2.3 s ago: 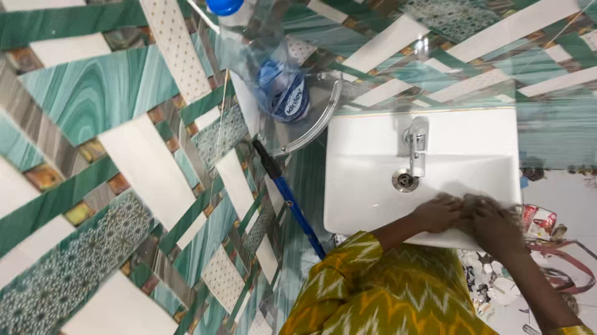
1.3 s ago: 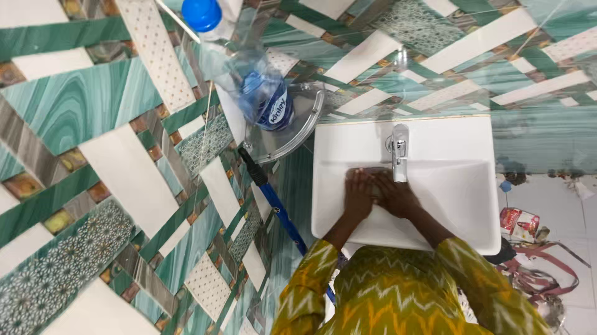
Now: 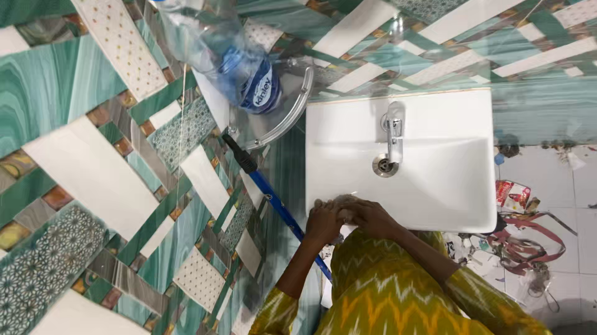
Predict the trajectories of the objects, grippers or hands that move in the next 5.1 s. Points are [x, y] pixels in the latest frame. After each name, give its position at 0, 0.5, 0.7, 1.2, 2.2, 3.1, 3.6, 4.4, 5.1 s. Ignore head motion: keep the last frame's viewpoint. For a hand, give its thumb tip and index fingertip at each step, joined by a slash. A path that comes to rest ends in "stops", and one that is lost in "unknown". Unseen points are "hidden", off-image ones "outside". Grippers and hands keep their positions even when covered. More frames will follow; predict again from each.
grey-brown cleaning cloth: [343, 208] [495, 201] [470, 188] [362, 204] [457, 194] [439, 220] [453, 199] [349, 207] [431, 221]
left hand: [346, 219]/[343, 206] [495, 230]/[497, 205] [464, 210]/[472, 193] [359, 211]/[362, 199] [453, 210]/[457, 187] [436, 239]/[435, 206] [457, 221]/[450, 193] [358, 217]/[342, 197] [427, 239]/[427, 213]
right hand: [353, 220]/[344, 208] [493, 226]/[495, 205] [466, 211]/[471, 190] [368, 208]/[366, 197] [452, 210]/[455, 187] [440, 226]/[438, 206] [454, 211]/[453, 188] [352, 207]/[344, 191] [433, 231]/[422, 205]

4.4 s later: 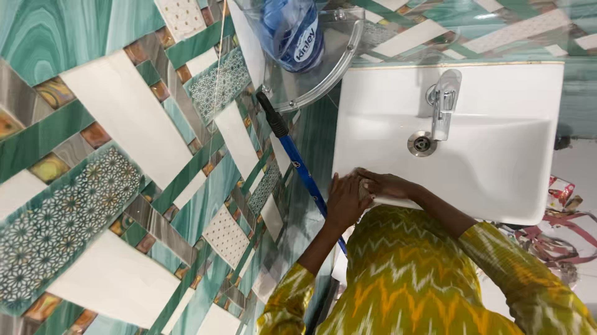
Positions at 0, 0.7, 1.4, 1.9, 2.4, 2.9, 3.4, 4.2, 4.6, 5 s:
grey-brown cleaning cloth: [365, 186] [451, 206] [386, 193] [357, 169] [386, 138] [368, 129] [344, 120] [377, 84] [342, 107] [332, 144]
left hand: [373, 197]/[358, 175] [445, 224]/[448, 198] [378, 199]/[385, 184] [350, 176]/[352, 167] [386, 165]/[381, 141] [363, 148]/[360, 128] [345, 145]/[324, 126] [370, 108]/[358, 88] [350, 111]/[340, 119] [346, 150]/[339, 154]
right hand: [367, 186]/[361, 170] [451, 217]/[443, 189] [396, 203]/[385, 180] [364, 176]/[359, 160] [402, 158]/[390, 136] [379, 158]/[366, 127] [355, 146]/[331, 128] [375, 109]/[374, 91] [345, 115]/[341, 105] [335, 151]/[328, 138]

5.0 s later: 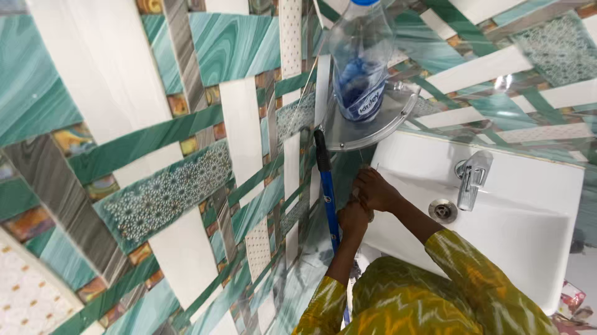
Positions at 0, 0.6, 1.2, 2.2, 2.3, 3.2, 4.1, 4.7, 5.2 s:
grey-brown cleaning cloth: [356, 194] [354, 223] [358, 230] [525, 215] [506, 188] [567, 186] [554, 313] [464, 238] [451, 195]
left hand: [367, 202]/[359, 205] [371, 231]/[355, 224] [374, 268]/[368, 272] [499, 248]/[499, 228] [501, 235]/[498, 212] [548, 226]/[564, 199] outside/[545, 331] [433, 254]/[441, 235] [429, 199]/[439, 196]
right hand: [359, 200]/[356, 187] [362, 225]/[350, 210] [371, 258]/[363, 248] [517, 246]/[521, 231] [501, 208]/[506, 194] [563, 191]/[578, 191] [556, 320]/[566, 318] [464, 253]/[463, 235] [479, 215]/[478, 201]

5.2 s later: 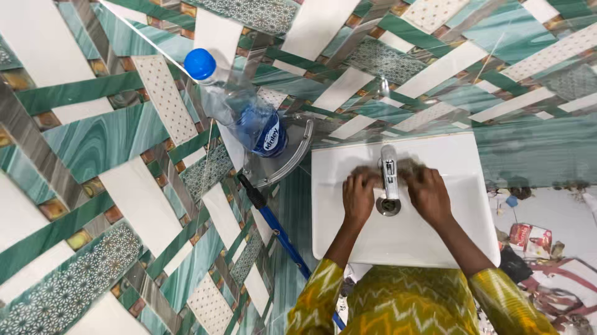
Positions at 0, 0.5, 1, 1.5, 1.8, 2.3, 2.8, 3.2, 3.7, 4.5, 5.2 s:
grey-brown cleaning cloth: [384, 176] [358, 169] [366, 173] [413, 166] [381, 169] [343, 160] [314, 185] [319, 209] [316, 235] [393, 292] [391, 242]
left hand: [369, 186]/[376, 180] [340, 171]/[345, 161] [360, 188]/[360, 170] [391, 195]/[395, 173] [368, 183]/[363, 171] [334, 172]/[327, 160] [320, 199]/[309, 197] [329, 228]/[316, 225] [341, 255]/[330, 246] [375, 303]/[378, 286] [366, 238]/[358, 233]
right hand: [412, 184]/[406, 173] [379, 199]/[376, 179] [385, 206]/[384, 186] [420, 173]/[428, 154] [396, 190]/[404, 169] [346, 171]/[357, 150] [316, 189]/[311, 176] [314, 217]/[313, 209] [318, 261]/[308, 254] [414, 294]/[408, 280] [410, 248]/[408, 237]

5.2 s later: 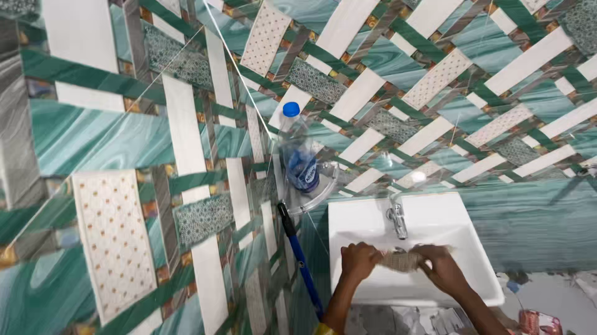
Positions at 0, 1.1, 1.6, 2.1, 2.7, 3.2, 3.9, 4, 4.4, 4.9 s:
grey-brown cleaning cloth: [401, 261] [422, 238] [374, 232] [451, 229] [360, 253] [338, 212] [366, 191] [361, 193] [364, 204] [383, 211]
left hand: [381, 255]/[374, 255] [428, 248]/[423, 240] [389, 241]/[379, 230] [396, 238]/[387, 220] [370, 272]/[360, 257] [346, 230]/[336, 214] [378, 202]/[377, 187] [367, 204]/[366, 190] [351, 214]/[346, 210] [387, 228]/[382, 210]
right hand: [417, 265]/[414, 257] [420, 243]/[418, 228] [377, 244]/[375, 222] [443, 239]/[442, 225] [369, 272]/[358, 249] [346, 227]/[336, 209] [380, 212]/[376, 190] [370, 213]/[367, 194] [350, 211]/[345, 200] [386, 223]/[383, 210]

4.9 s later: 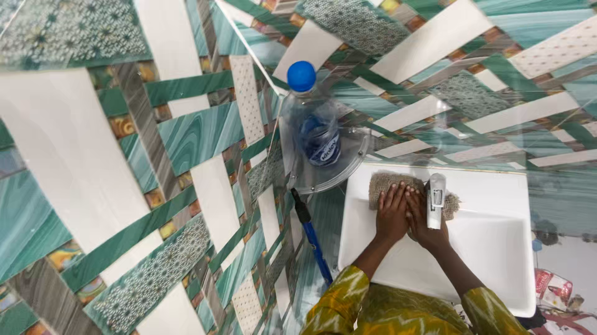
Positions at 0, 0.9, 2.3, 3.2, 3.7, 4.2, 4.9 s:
grey-brown cleaning cloth: [409, 193] [475, 189] [513, 236] [504, 277] [499, 236] [500, 235] [451, 231]
left hand: [407, 211]/[406, 188] [466, 208]/[467, 188] [526, 268]/[536, 250] [497, 299]/[492, 269] [497, 267]/[495, 229] [498, 262]/[485, 224] [442, 245]/[437, 217]
right hand: [408, 213]/[408, 196] [470, 207]/[475, 191] [527, 263]/[542, 246] [503, 296]/[509, 273] [510, 254]/[526, 237] [492, 243]/[500, 221] [437, 243]/[440, 224]

